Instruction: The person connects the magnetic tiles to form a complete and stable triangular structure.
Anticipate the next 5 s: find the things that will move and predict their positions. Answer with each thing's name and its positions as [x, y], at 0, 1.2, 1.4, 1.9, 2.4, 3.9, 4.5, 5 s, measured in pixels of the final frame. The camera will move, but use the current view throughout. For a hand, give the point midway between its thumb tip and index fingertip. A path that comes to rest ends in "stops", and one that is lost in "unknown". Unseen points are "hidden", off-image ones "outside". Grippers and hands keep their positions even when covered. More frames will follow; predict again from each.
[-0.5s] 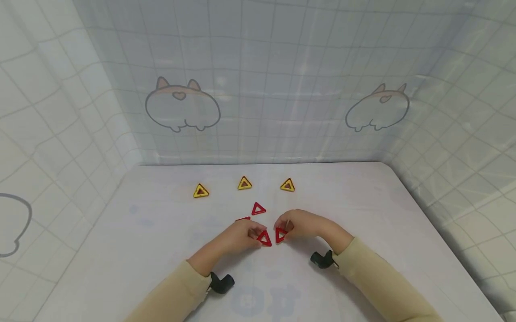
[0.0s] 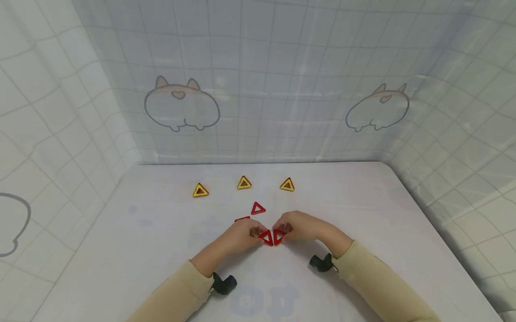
red and yellow triangular magnetic tile: [278, 237] [277, 237] [276, 238] [276, 238] [277, 238] [274, 234] [272, 231] [269, 230]
red and yellow triangular magnetic tile: [242, 221] [244, 221] [244, 221] [243, 222] [244, 225] [256, 235] [257, 231] [260, 230]
left hand: [259, 241] [251, 235] [243, 226] [239, 225] [240, 229] [251, 241] [251, 234] [253, 232]

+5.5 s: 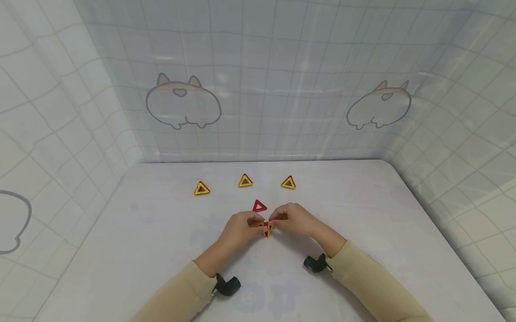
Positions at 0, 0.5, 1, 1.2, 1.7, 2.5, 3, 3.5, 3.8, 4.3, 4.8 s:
red and yellow triangular magnetic tile: [259, 207] [259, 207] [259, 207] [259, 207] [259, 206] [276, 209] [278, 222] [276, 227] [274, 228] stops
right hand: [263, 227] [264, 219] [260, 205] [257, 205] [253, 206] [269, 210] [272, 224] [269, 227] [270, 228] [269, 228] [265, 227]

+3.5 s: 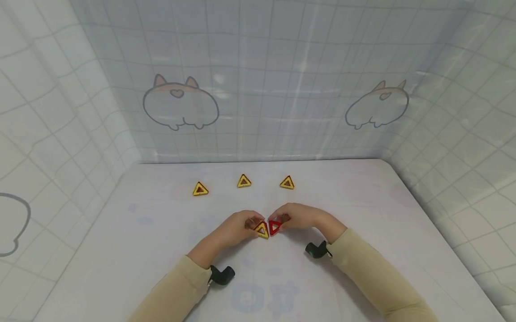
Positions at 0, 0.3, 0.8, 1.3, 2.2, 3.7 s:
red and yellow triangular magnetic tile: [261, 230] [261, 230] [262, 230] [263, 230] [265, 230] [301, 199]
red and yellow triangular magnetic tile: [262, 231] [262, 231] [263, 230] [264, 231] [266, 230] [301, 199]
red and yellow triangular magnetic tile: [260, 230] [260, 230] [261, 230] [262, 230] [263, 230] [300, 199]
red and yellow triangular magnetic tile: [274, 227] [273, 228] [272, 227] [269, 227] [267, 229] [303, 199]
left hand: [254, 230] [254, 230] [255, 230] [254, 231] [255, 232] [211, 216]
right hand: [267, 228] [268, 228] [267, 228] [263, 227] [260, 228] [295, 196]

